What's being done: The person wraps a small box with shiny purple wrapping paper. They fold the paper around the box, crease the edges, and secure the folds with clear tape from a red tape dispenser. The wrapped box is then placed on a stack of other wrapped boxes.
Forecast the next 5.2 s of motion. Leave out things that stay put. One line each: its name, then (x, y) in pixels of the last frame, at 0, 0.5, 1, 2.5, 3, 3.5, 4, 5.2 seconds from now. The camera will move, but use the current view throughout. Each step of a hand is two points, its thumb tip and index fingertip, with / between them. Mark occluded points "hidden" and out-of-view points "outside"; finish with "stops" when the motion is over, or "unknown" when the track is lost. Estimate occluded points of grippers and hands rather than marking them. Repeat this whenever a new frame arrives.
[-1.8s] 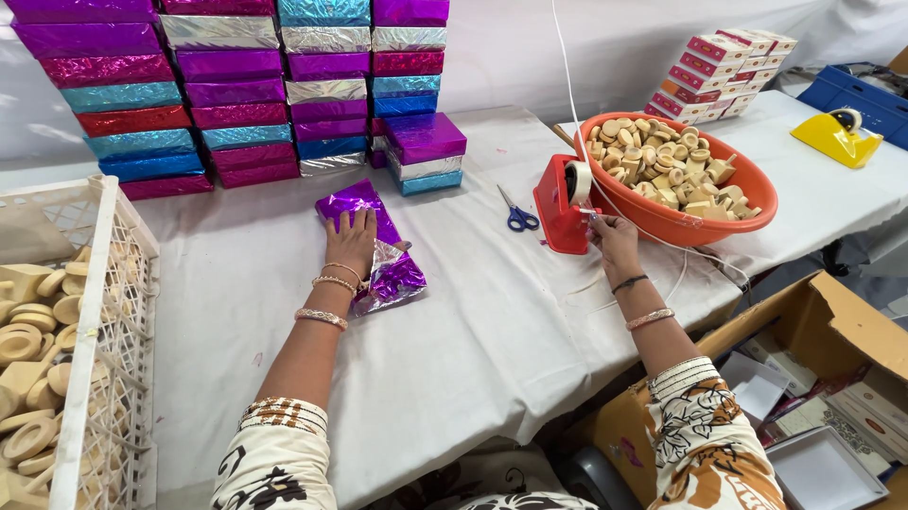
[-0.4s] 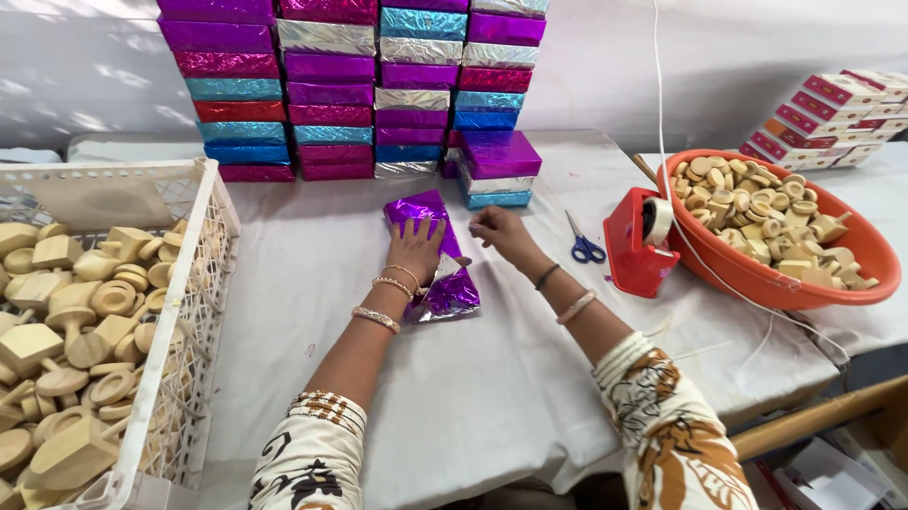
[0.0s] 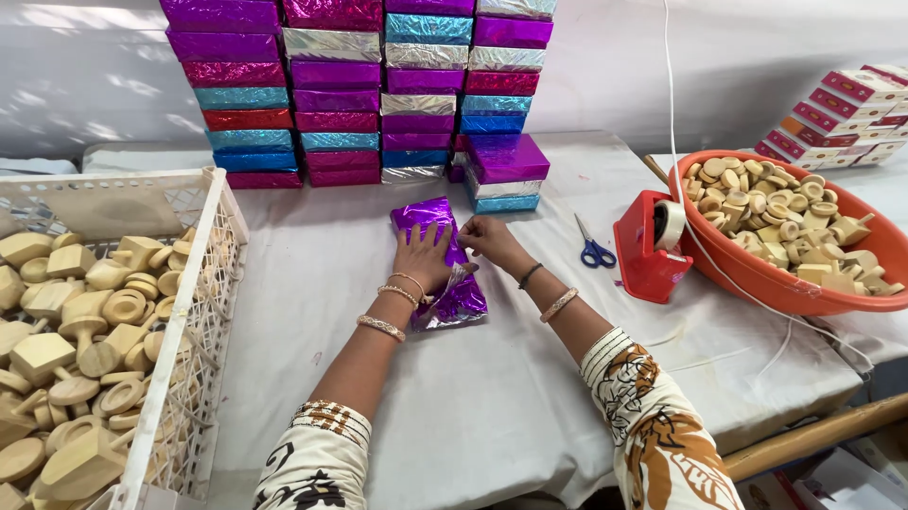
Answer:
box in shiny purple wrapping paper: (438, 264) (438, 263) (439, 265) (437, 266) (435, 264) (422, 260) (422, 240) (425, 234)
left hand: (461, 265)/(448, 225) (475, 271)/(449, 228) (476, 271)/(450, 226) (471, 269)/(446, 225) (471, 269)/(445, 224) (412, 238)/(373, 218) (411, 214)/(369, 191) (429, 209)/(390, 160)
right hand: (458, 238)/(461, 238) (458, 241)/(462, 239) (460, 233)/(467, 228) (466, 234)/(471, 232) (448, 242)/(454, 242) (441, 231)/(450, 230) (437, 223)/(450, 196) (471, 181)/(457, 168)

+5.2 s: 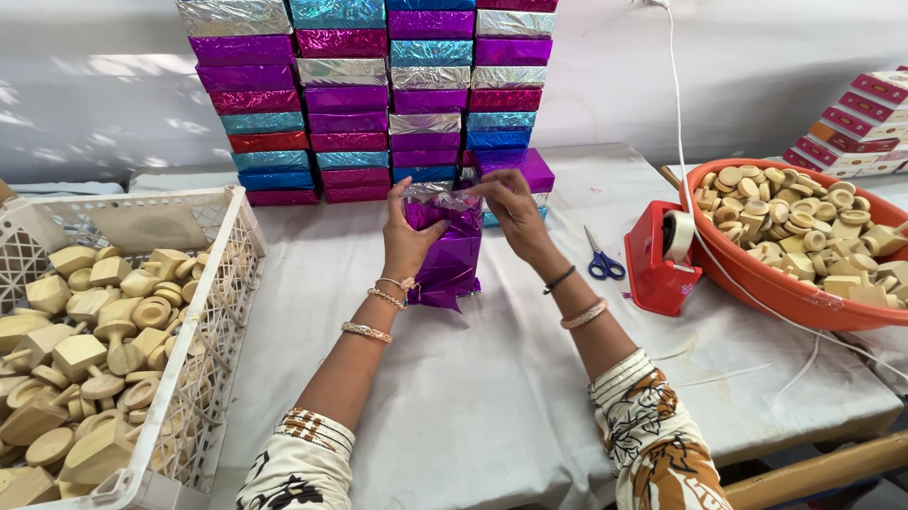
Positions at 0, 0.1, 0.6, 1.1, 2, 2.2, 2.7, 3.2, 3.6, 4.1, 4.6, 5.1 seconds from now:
left hand: (449, 224)/(411, 179) (451, 224)/(413, 179) (454, 224)/(416, 176) (455, 225)/(418, 176) (452, 221)/(417, 176) (454, 221)/(416, 175) (455, 226)/(414, 169) (453, 225)/(416, 168) (455, 224)/(430, 164) (459, 223)/(437, 164) (463, 218)/(448, 168) (466, 217)/(447, 169)
right hand: (487, 196)/(473, 185) (486, 204)/(466, 196) (476, 211)/(481, 199) (481, 194)/(492, 192) (487, 200)/(495, 174) (466, 210)/(493, 184) (460, 245)/(479, 188) (468, 238)/(479, 194) (462, 228)/(478, 196) (469, 224)/(476, 189) (469, 222)/(475, 190) (486, 193)/(498, 177)

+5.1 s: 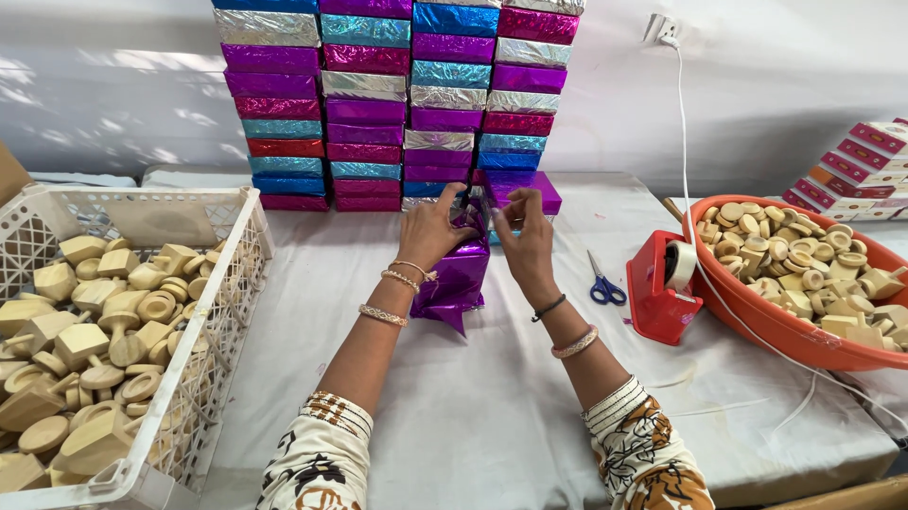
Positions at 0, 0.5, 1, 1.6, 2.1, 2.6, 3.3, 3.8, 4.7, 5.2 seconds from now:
left hand: (477, 233)/(461, 184) (475, 232)/(460, 189) (474, 231)/(462, 192) (475, 230)/(461, 191) (470, 230)/(457, 204) (468, 228)/(457, 203) (455, 218)/(453, 208) (446, 205)/(443, 199) (456, 242)/(441, 192) (455, 232)/(442, 200)
right hand: (499, 211)/(512, 196) (502, 206)/(517, 193) (482, 238)/(493, 213) (479, 217)/(500, 201) (481, 215)/(490, 197) (478, 244)/(483, 217) (478, 244)/(472, 226) (477, 248)/(461, 238) (471, 238)/(465, 218) (468, 240)/(465, 222)

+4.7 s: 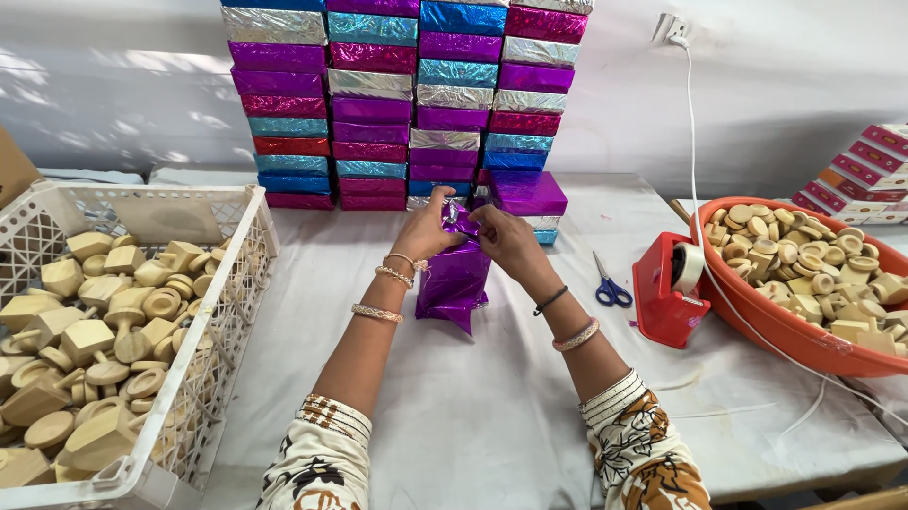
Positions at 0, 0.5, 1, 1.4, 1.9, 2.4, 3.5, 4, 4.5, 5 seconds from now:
left hand: (464, 242)/(450, 192) (463, 231)/(450, 199) (453, 214)/(450, 193) (448, 192)/(440, 182) (435, 204)/(433, 196) (435, 231)/(410, 220) (433, 228)/(423, 223) (437, 230)/(427, 221) (434, 244)/(419, 240) (437, 246)/(433, 243)
right hand: (479, 238)/(474, 218) (477, 240)/(474, 222) (477, 246)/(465, 236) (475, 247)/(462, 238) (479, 246)/(464, 238) (480, 247)/(464, 240) (478, 245)/(465, 237) (473, 248)/(447, 234) (466, 250)/(445, 232) (466, 249)/(447, 234)

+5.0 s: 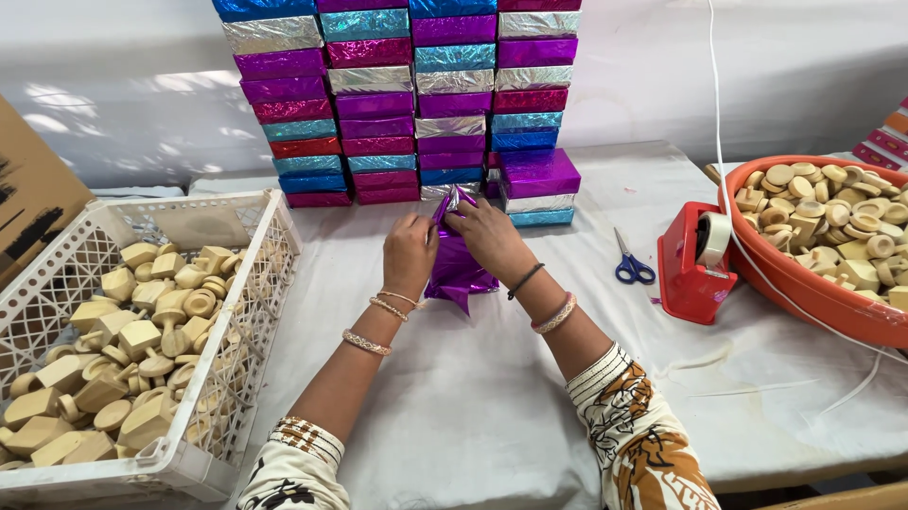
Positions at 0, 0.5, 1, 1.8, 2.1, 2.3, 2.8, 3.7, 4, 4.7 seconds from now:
left hand: (435, 228)/(432, 227) (436, 229)/(440, 224) (437, 232)/(447, 223) (432, 234)/(450, 216) (456, 244)/(462, 215) (473, 254)/(464, 222) (484, 257)/(471, 240) (482, 254)/(469, 220) (480, 254)/(467, 220) (435, 215)/(433, 193)
right hand: (466, 230)/(448, 217) (476, 219)/(455, 202) (479, 215)/(457, 193) (473, 217)/(463, 199) (472, 212)/(466, 194) (476, 211)/(469, 190) (454, 200)/(468, 202) (473, 174)/(480, 162) (482, 202)/(485, 195) (466, 225)/(451, 209)

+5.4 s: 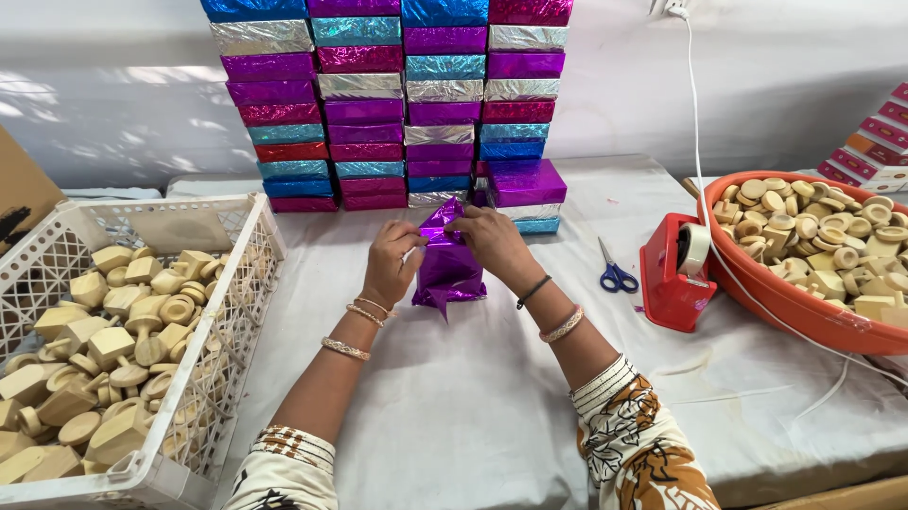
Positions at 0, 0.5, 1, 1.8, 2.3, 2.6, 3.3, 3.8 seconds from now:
left hand: (420, 249)/(425, 242) (442, 263)/(440, 243) (448, 259)/(448, 228) (459, 262)/(450, 230) (456, 262)/(450, 237) (434, 222)/(431, 204) (433, 216)/(432, 208) (427, 212)/(433, 211)
right hand: (461, 234)/(447, 228) (462, 235)/(448, 230) (469, 231)/(456, 210) (461, 216)/(466, 193) (448, 218)/(459, 200) (448, 222)/(458, 201) (452, 217)/(456, 206) (457, 217)/(459, 208)

